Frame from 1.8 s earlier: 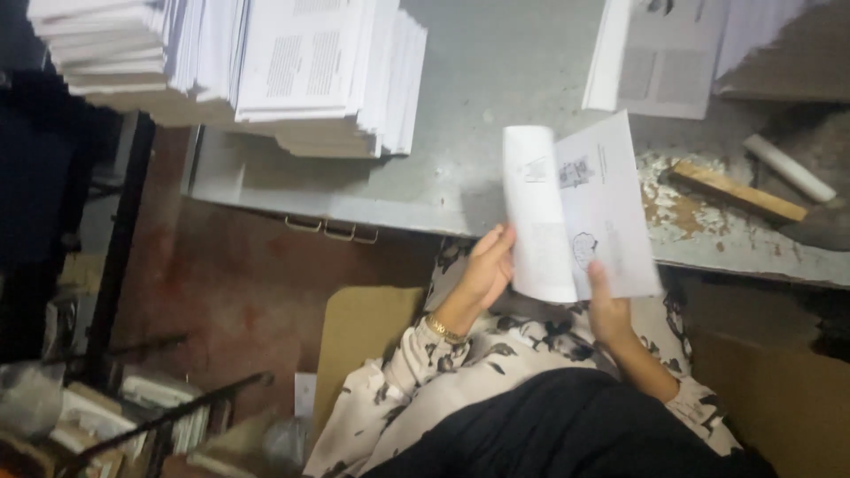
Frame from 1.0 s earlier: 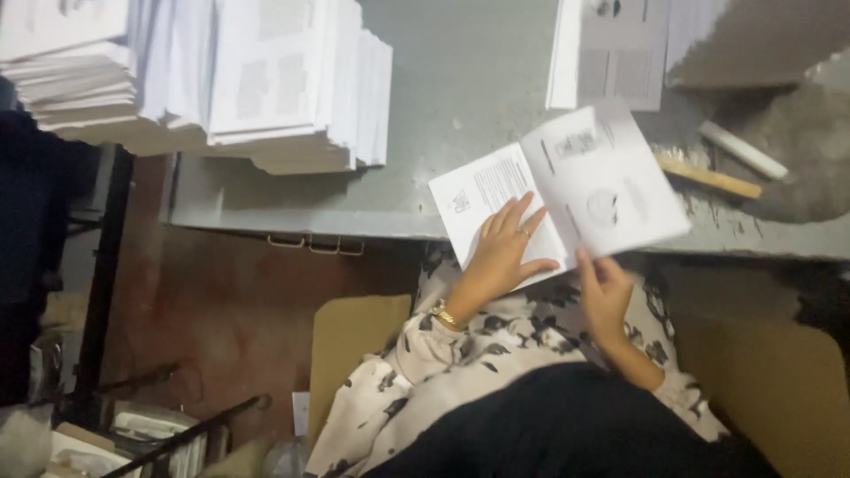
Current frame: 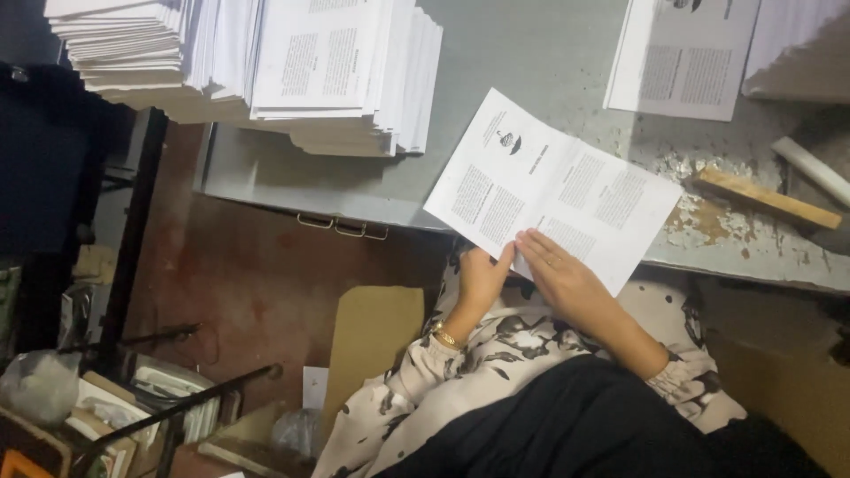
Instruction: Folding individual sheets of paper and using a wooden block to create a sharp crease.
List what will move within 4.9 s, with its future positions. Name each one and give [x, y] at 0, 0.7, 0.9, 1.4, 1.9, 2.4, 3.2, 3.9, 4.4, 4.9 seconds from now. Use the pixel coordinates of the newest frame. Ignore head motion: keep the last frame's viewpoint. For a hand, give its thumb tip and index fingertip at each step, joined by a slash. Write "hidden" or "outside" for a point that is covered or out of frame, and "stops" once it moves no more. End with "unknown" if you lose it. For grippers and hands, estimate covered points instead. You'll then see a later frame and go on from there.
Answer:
folded printed paper sheet: [550, 190] [551, 200] [548, 198] [636, 193] [618, 206] [612, 202] [546, 214] [552, 220] [554, 223] [573, 234]
left hand: [513, 235]/[506, 251] [519, 252]/[508, 272] [520, 247]/[507, 271] [549, 254]/[577, 231] [607, 257]/[616, 214] [624, 236]/[618, 186] [493, 248]/[476, 248] [526, 202]/[514, 203] [513, 242]/[509, 229] [530, 253]/[513, 242]
right hand: [531, 268]/[514, 244] [556, 164]/[549, 141] [529, 251]/[522, 224] [539, 316]/[585, 240] [671, 253]/[691, 239] [659, 246]/[693, 239] [576, 265]/[555, 246] [592, 267]/[572, 245] [642, 257]/[658, 220] [645, 260]/[676, 226]

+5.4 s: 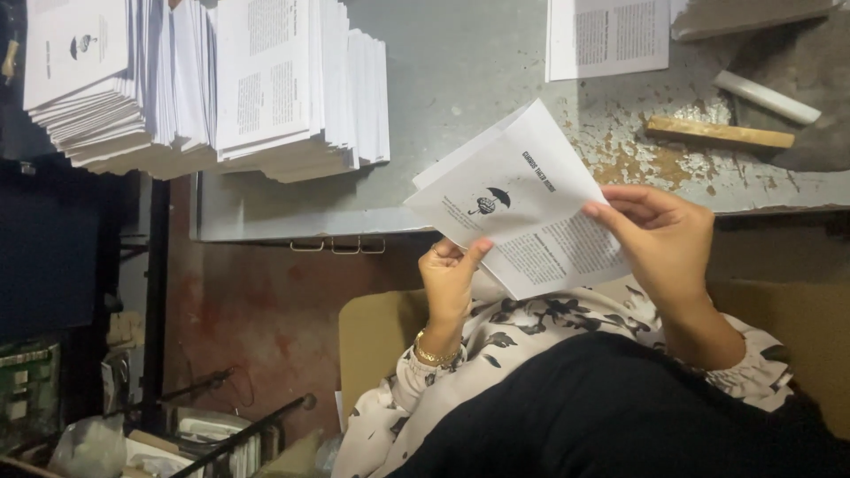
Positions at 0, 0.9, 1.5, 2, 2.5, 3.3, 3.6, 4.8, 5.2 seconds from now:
folded printed paper sheet: [521, 206] [518, 221] [516, 225] [512, 224] [520, 206] [514, 155] [514, 147] [512, 138] [512, 139]
left hand: [489, 243]/[477, 230] [488, 249]/[474, 253] [486, 249]/[478, 246] [484, 249]/[480, 248] [481, 236]/[452, 260] [480, 166]/[473, 153] [487, 157]/[474, 143] [539, 144]/[521, 140] [533, 145]/[553, 134]
right hand: [585, 208]/[601, 185] [593, 225]/[604, 212] [593, 232]/[604, 222] [600, 237]/[605, 230] [604, 210]/[597, 204] [564, 148]/[562, 147] [564, 139]/[565, 132] [566, 132]/[570, 132] [568, 130]/[572, 127]

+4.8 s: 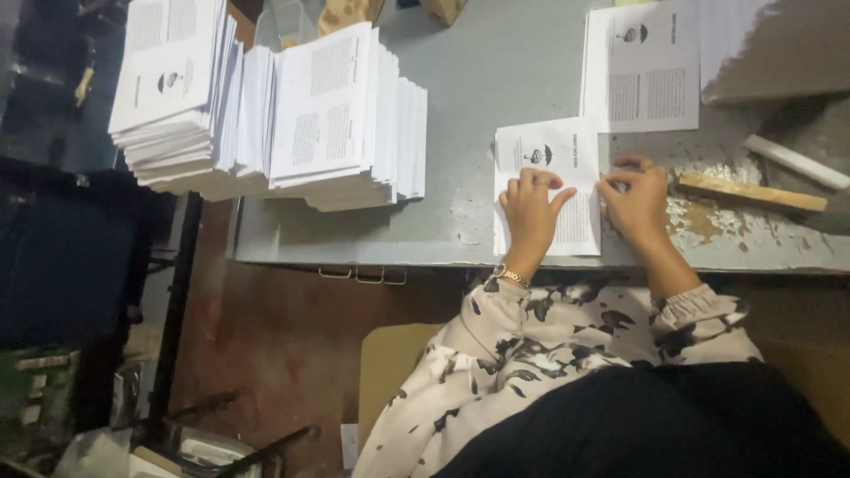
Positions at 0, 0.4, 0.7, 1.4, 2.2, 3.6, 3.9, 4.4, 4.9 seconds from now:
wooden block: [750, 194] [750, 194] [750, 194] [633, 165] [656, 244] [625, 222] [657, 222] [626, 190] [627, 163]
left hand: [575, 193]/[557, 188] [569, 194]/[590, 184] [581, 201]/[590, 186] [565, 194]/[557, 149] [574, 194]/[554, 150] [580, 207]/[570, 178] [581, 212]/[572, 182] [577, 225]/[557, 167] [584, 224]/[559, 171]
right hand: [601, 183]/[605, 183] [602, 181]/[606, 178] [620, 180]/[620, 176] [599, 187]/[587, 169] [634, 259]/[606, 252] [609, 250]/[595, 245] [638, 231]/[630, 212] [603, 184]/[591, 179] [602, 155]/[592, 162]

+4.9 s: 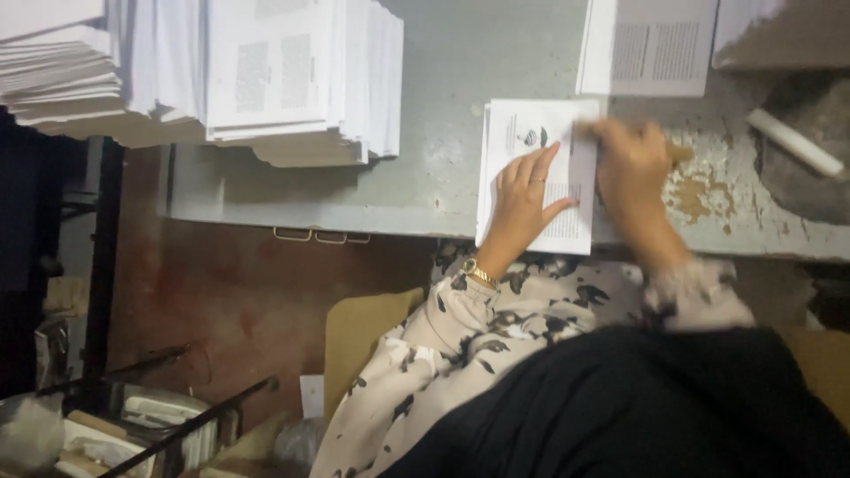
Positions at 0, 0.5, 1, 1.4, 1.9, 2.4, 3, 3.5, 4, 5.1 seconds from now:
folded printed paper sheet: [538, 175] [539, 176] [523, 187] [522, 190] [521, 191] [519, 188] [521, 190] [519, 193] [519, 195] [530, 185]
wooden block: [634, 141] [643, 117] [732, 153] [732, 153] [732, 153] [732, 153] [652, 170] [639, 125] [633, 141] [734, 179]
left hand: [575, 202]/[557, 142] [581, 205]/[554, 141] [564, 229]/[558, 165] [568, 230]/[558, 167] [567, 230]/[558, 168] [567, 230]/[557, 164] [565, 231]/[556, 166] [564, 233]/[556, 166] [565, 234]/[554, 168] [474, 247]/[484, 273]
right hand: [604, 127]/[592, 134] [616, 110]/[602, 107] [652, 133]/[633, 107] [586, 129]/[587, 119] [578, 135]/[585, 129] [587, 128]/[598, 115] [640, 146]/[621, 132] [613, 110]/[593, 102] [601, 126]/[584, 118] [686, 177]/[688, 155]

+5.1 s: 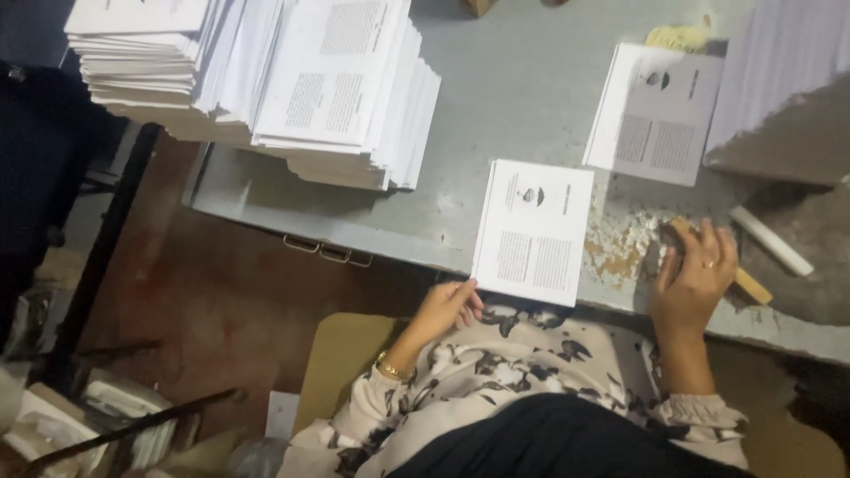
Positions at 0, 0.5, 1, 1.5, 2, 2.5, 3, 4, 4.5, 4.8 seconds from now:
folded printed paper sheet: [534, 232] [536, 232] [561, 200] [670, 117] [661, 96] [633, 104] stops
folded printed paper sheet: [328, 66] [328, 66] [328, 66] [328, 66] [328, 66] [328, 66] [322, 65] [621, 293] [597, 339] [603, 330]
left hand: [474, 281]/[479, 308] [524, 280]/[535, 286] [522, 265]/[523, 253] [651, 168]/[650, 188] [659, 136]/[661, 160] [362, 85]/[352, 71] [343, 84]/[345, 114] [492, 354]/[484, 317] [477, 387]/[501, 384] [486, 370]/[505, 373]
right hand: [674, 249]/[678, 229] [685, 249]/[692, 234] [700, 254]/[704, 238] [694, 260]/[702, 242] [690, 258]/[711, 241] [677, 242]/[703, 220] [677, 247]/[702, 229] [648, 289]/[681, 266] [626, 310]/[646, 270] [602, 306]/[642, 258]

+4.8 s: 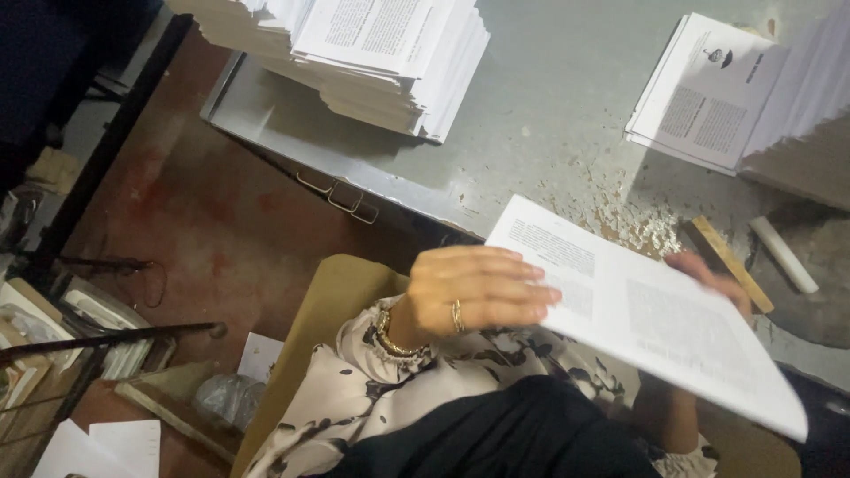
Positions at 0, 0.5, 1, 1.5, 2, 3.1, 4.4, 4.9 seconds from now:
folded printed paper sheet: [637, 308] [556, 295] [652, 123] [691, 88] stops
folded printed paper sheet: [372, 27] [372, 27] [372, 27] [372, 27] [378, 2] [592, 286] [521, 246] [576, 229]
left hand: [527, 318]/[549, 323] [547, 278]/[556, 234] [519, 220]/[525, 198] [396, 93]/[400, 82] [386, 37]/[383, 39] [547, 264]/[547, 264] [501, 197]/[521, 226] [511, 210]/[512, 213]
right hand: [627, 291]/[678, 251] [589, 336]/[586, 299] [664, 176]/[667, 172] [654, 140]/[671, 117] [600, 209]/[602, 187] [641, 312]/[666, 309] [490, 342]/[547, 243] [591, 274]/[603, 254]

